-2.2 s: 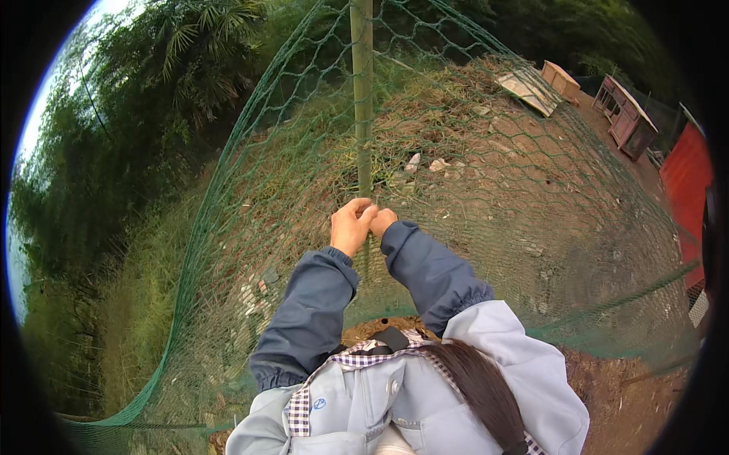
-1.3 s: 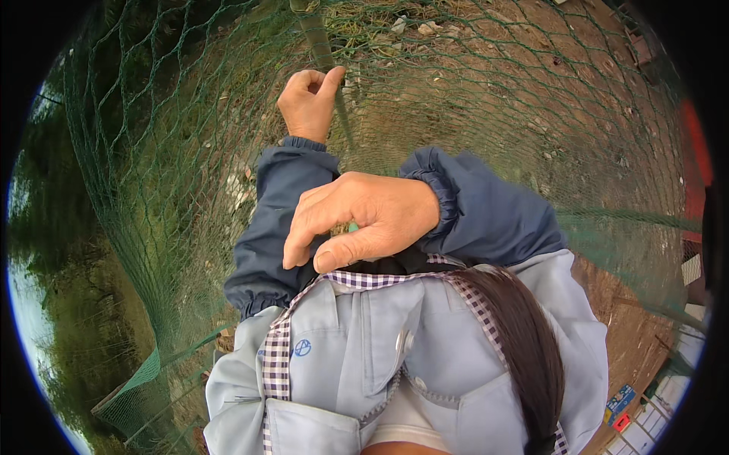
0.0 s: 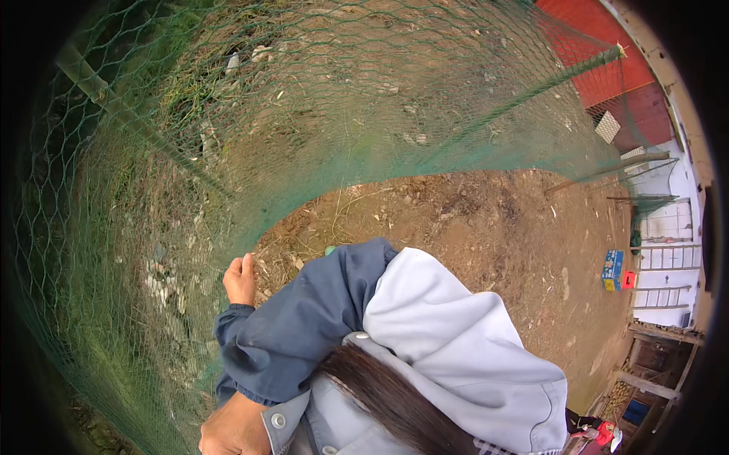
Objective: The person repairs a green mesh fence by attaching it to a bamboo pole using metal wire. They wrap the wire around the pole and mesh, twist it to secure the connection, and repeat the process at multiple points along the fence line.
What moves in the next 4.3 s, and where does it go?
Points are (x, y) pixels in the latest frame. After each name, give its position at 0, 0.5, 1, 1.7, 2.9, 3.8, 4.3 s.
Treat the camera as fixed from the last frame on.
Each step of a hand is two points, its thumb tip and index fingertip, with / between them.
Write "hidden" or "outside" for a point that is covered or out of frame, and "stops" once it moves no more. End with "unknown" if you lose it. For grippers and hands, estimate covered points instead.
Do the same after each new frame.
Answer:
green mesh fence netting: (262, 148) (262, 148) (262, 148) (262, 148) (262, 148) (233, 202) (223, 191)
bundle of cut metal wires: hidden hidden hidden hidden (266, 223) (261, 204) (227, 183)
left hand: (248, 254)/(253, 267) (277, 228)/(279, 243) (315, 233)/(309, 237) (284, 262)/(284, 265) (264, 246)/(263, 242) (239, 215)/(243, 202) (234, 210)/(235, 197)
right hand: outside outside (342, 300)/(328, 301) outside (269, 223)/(271, 221) (263, 208)/(266, 206) (223, 188)/(230, 187)

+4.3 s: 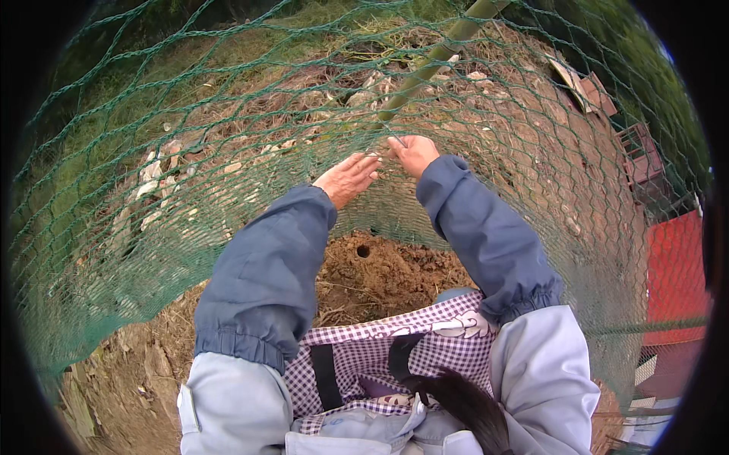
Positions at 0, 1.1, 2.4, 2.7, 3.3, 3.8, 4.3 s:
green mesh fence netting: (370, 148) (381, 151) (329, 189) (265, 171) (243, 150) (371, 42) (426, 94)
bundle of cut metal wires: (398, 142) (404, 136) (397, 200) (394, 200) (388, 199) (382, 197) hidden
left hand: (356, 189)/(378, 174) (385, 163)/(379, 168) (350, 245)/(360, 237) (341, 249)/(343, 234) (263, 277)/(260, 264) (358, 147)/(376, 117) (360, 125)/(385, 97)
right hand: (387, 142)/(392, 154) (395, 138)/(393, 140) (393, 207)/(385, 196) (410, 196)/(408, 196) (397, 211)/(396, 207) (381, 206)/(382, 204) (501, 148)/(494, 125)

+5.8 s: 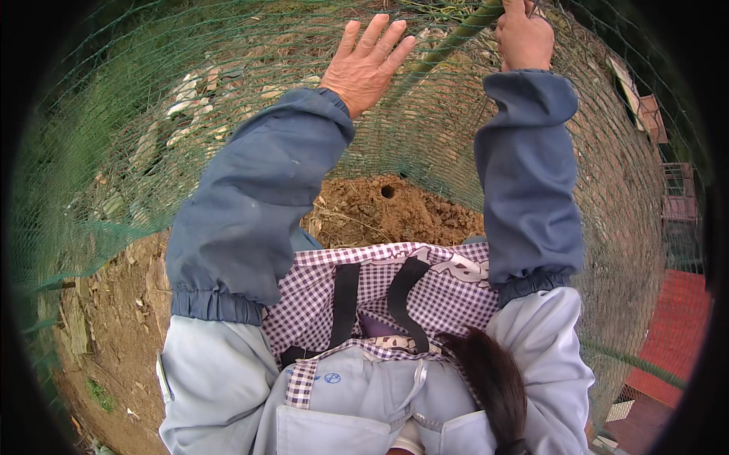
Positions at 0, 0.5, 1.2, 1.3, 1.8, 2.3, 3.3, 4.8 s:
green mesh fence netting: (399, 114) (397, 93) (393, 120) (394, 121) (406, 148) (391, 144) (407, 157) (410, 141)
bundle of cut metal wires: (530, 9) (538, 156) (400, 184) (405, 178) (406, 203) (407, 203) (402, 226) (420, 164)
left hand: (380, 67)/(411, 41) (377, 81)/(394, 50) (374, 78)/(393, 49) (374, 83)/(395, 54) (384, 123)/(423, 102) (384, 240)/(389, 243) (362, 197)/(389, 185) (367, 202)/(393, 174)
right hand: outside/(502, 10) (508, 129)/(491, 80) (416, 190)/(401, 175) (422, 190)/(409, 175) (407, 211)/(406, 202) (409, 211)/(408, 203) (405, 233)/(410, 209) (413, 176)/(415, 175)

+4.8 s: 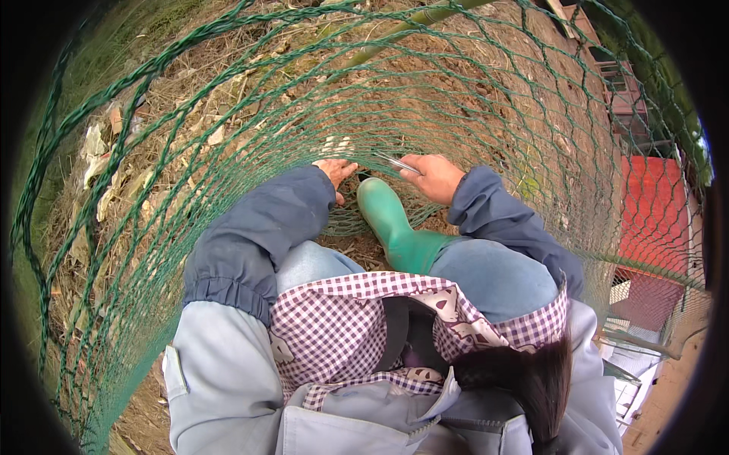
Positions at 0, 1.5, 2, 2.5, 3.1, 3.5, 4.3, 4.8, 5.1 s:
green mesh fence netting: (364, 125) (362, 67) (384, 87) (406, 100) (421, 101) (417, 102) (370, 61) (373, 42) (370, 42)
bundle of cut metal wires: (401, 165) (355, 212) (633, 277) (507, 285) (472, 285) (453, 300) hidden hidden hidden
single metal tie wire: hidden hidden hidden hidden hidden hidden (391, 102) (403, 70) (401, 78)
left hand: (340, 204)/(356, 165) (368, 62)/(369, 73) (371, 75)/(365, 89) (388, 99)/(385, 103) (362, 62)/(363, 66) (361, 60)/(361, 64) (372, 77)/(364, 80) (375, 56)/(376, 53) (369, 54)/(368, 59)
right hand: (398, 180)/(394, 174) (395, 207)/(393, 208) (681, 339)/(676, 337) (464, 227)/(461, 229) (462, 296)/(466, 294) (476, 292)/(478, 291) (397, 106)/(394, 105) (411, 76)/(405, 75) (415, 79)/(406, 78)

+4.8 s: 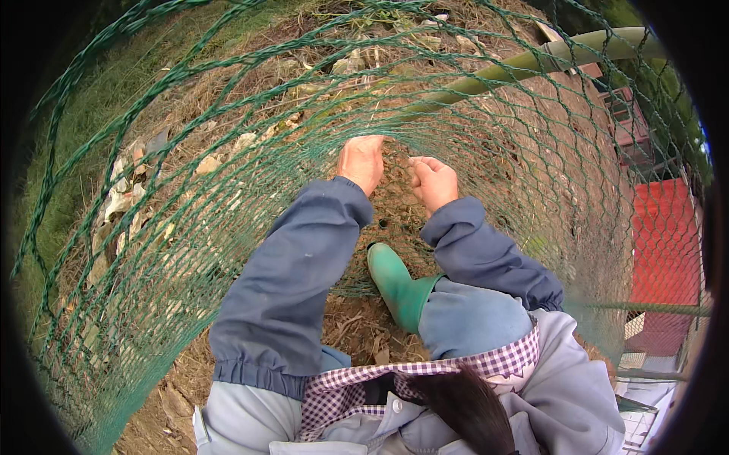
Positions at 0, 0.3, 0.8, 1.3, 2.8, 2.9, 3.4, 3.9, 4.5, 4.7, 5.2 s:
single metal tie wire: (410, 157) (407, 167) (408, 145) (394, 130) (395, 129) (394, 130) (390, 132) (397, 132) (395, 133) (396, 132) hidden
left hand: (383, 145)/(385, 141) (378, 142)/(377, 146) (384, 139)/(390, 147) (374, 120)/(378, 135) (386, 121)/(383, 134) (385, 119)/(384, 129) (377, 124)/(376, 138) (370, 127)/(383, 135) (372, 125)/(379, 136) (371, 124)/(380, 134) (376, 127)/(381, 138)
right hand: (417, 162)/(411, 161) (420, 168)/(412, 166) (416, 149)/(407, 149) (399, 126)/(398, 136) (402, 131)/(395, 137) (402, 129)/(394, 137) (401, 136)/(396, 139) (409, 134)/(402, 137) (408, 133)/(408, 131) (406, 134)/(408, 128) (407, 141)/(410, 126)

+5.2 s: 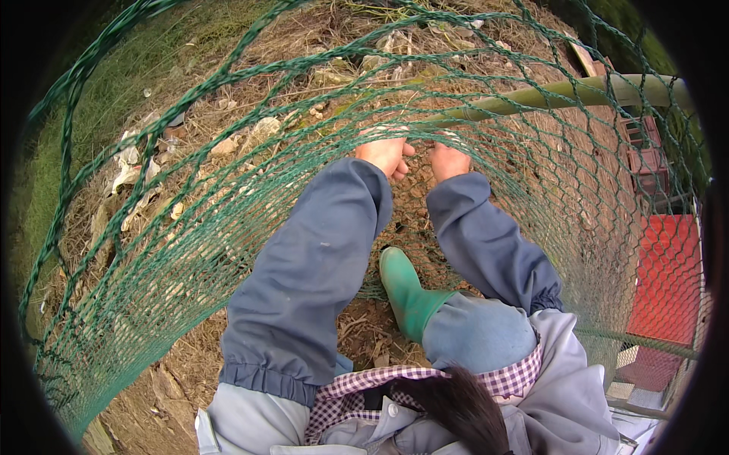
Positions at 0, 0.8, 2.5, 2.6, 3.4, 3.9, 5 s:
green mesh fence netting: (399, 131) (405, 133) (407, 129) (407, 129) (405, 143) (404, 145) (394, 139)
left hand: (402, 132)/(405, 143) (407, 131)/(407, 145) (406, 127)/(409, 136) (405, 126)/(409, 134) (406, 159)/(397, 157) (407, 151)/(405, 161) (387, 146)/(390, 156)
right hand: (429, 146)/(433, 131) (434, 135)/(430, 135) (440, 137)/(438, 128) (439, 136)/(438, 127) (452, 182)/(442, 175) (438, 166)/(435, 169) (440, 192)/(434, 176)

